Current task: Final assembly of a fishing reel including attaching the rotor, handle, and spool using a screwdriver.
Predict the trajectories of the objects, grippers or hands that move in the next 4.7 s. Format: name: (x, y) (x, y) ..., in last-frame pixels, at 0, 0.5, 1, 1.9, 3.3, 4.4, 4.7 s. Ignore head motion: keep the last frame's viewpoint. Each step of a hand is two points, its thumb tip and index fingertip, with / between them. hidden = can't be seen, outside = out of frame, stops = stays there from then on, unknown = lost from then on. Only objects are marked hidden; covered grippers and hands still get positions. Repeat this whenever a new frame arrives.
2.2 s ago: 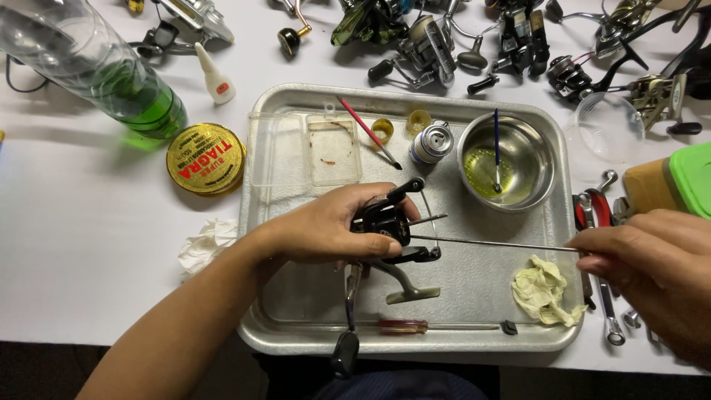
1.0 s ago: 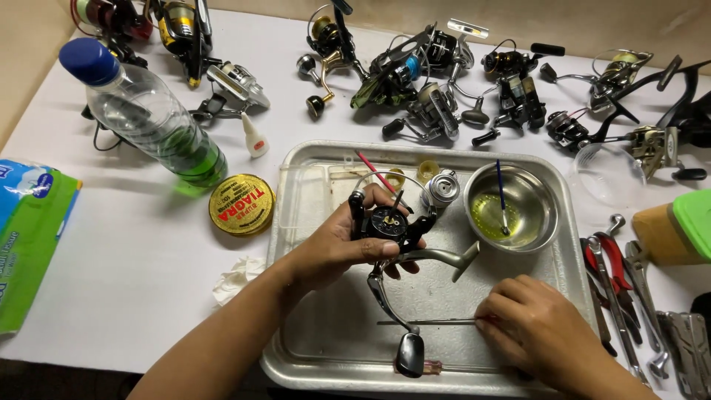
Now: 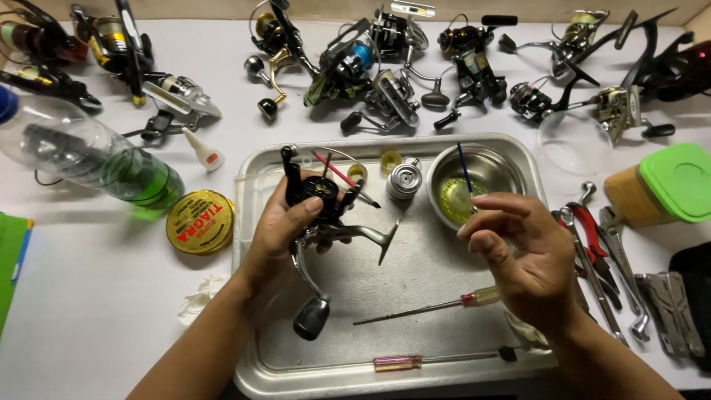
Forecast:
black spinning reel body with silver handle: (319, 208) (325, 209) (324, 205) (327, 210) (328, 217) (363, 261) (368, 274)
silver and blue reel spool: (404, 181) (404, 181) (404, 181) (404, 181) (403, 183) (481, 229) (459, 237)
left hand: (318, 203)/(320, 183) (319, 204)/(325, 184) (311, 196)/(320, 183) (324, 209)/(326, 187) (334, 225)/(337, 190) (368, 280)/(361, 248) (375, 292)/(365, 257)
right hand: (479, 237)/(480, 204) (463, 238)/(462, 227) (465, 245)/(465, 230) (470, 240)/(468, 226) (406, 198)/(400, 155) (506, 226)/(474, 197) (481, 247)/(465, 207)

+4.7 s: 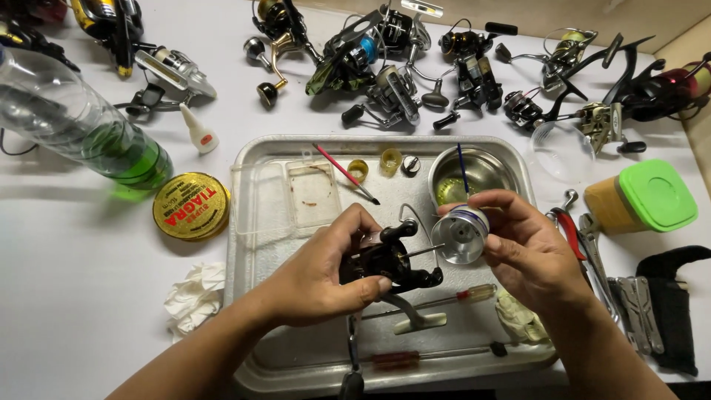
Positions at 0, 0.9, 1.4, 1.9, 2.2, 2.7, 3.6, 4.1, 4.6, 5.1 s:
black spinning reel body with silver handle: (378, 264) (379, 259) (379, 257) (384, 258) (384, 255) (381, 253) (378, 254) (368, 263) (342, 227) (335, 222)
silver and blue reel spool: (461, 233) (441, 235) (436, 240) (443, 243) (433, 242) (429, 239) (418, 246) (415, 256) (358, 187) (341, 188)
left hand: (385, 282)/(374, 248) (395, 281)/(371, 253) (393, 278)/(371, 251) (390, 275)/(376, 252) (387, 270)/(376, 245) (389, 275)/(374, 240) (390, 277)/(375, 239) (397, 296)/(400, 240) (352, 223)/(357, 193) (338, 215)/(346, 196)
right hand: (488, 242)/(473, 203) (466, 248)/(462, 212) (465, 252)/(461, 219) (466, 268)/(472, 233) (458, 265)/(459, 232) (452, 263)/(450, 226) (436, 274)/(433, 229) (424, 294)/(436, 235) (505, 216)/(505, 196) (483, 187)/(475, 182)

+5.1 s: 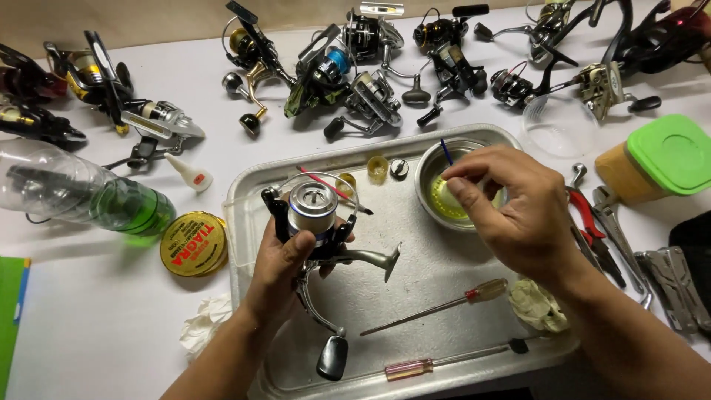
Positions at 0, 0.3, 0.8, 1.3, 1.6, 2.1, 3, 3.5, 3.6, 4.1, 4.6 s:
black spinning reel body with silver handle: (314, 241) (319, 247) (323, 249) (325, 250) (341, 268) stops
silver and blue reel spool: (312, 208) (321, 218) (338, 225) (359, 236) (383, 264) stops
small black and silver drag knob: (399, 169) (399, 169) (392, 167) (413, 218) (417, 243) (411, 257) stops
left hand: (310, 235)/(326, 211) (322, 239)/(319, 204) (340, 252)/(335, 219) (356, 266)/(353, 215) (377, 292)/(371, 271) (378, 293)/(370, 274) (379, 290)/(364, 280) (378, 289)/(368, 279) (378, 287)/(370, 276) (377, 286)/(365, 278) (378, 288)/(362, 278)
right hand: (454, 183)/(447, 179) (409, 171)/(408, 165) (396, 181)/(405, 165) (419, 242)/(414, 214) (421, 263)/(425, 240) (413, 273)/(417, 251) (417, 280)/(417, 258) stops

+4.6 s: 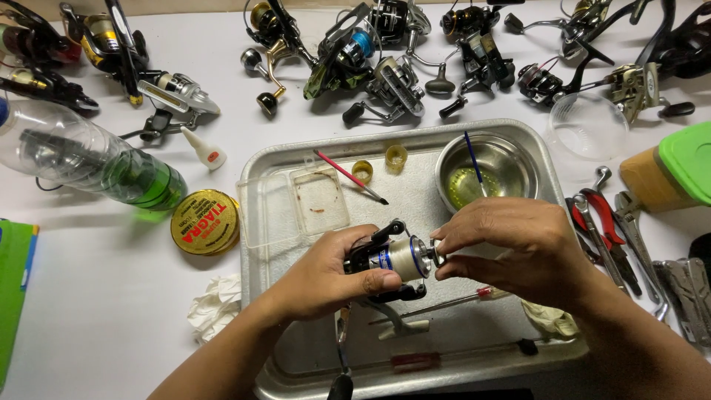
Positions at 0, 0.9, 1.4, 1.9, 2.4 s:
right hand: (439, 277)/(441, 251) (433, 255)/(433, 247) (436, 253)/(434, 235) (432, 249)/(444, 257) (430, 264)/(427, 244)

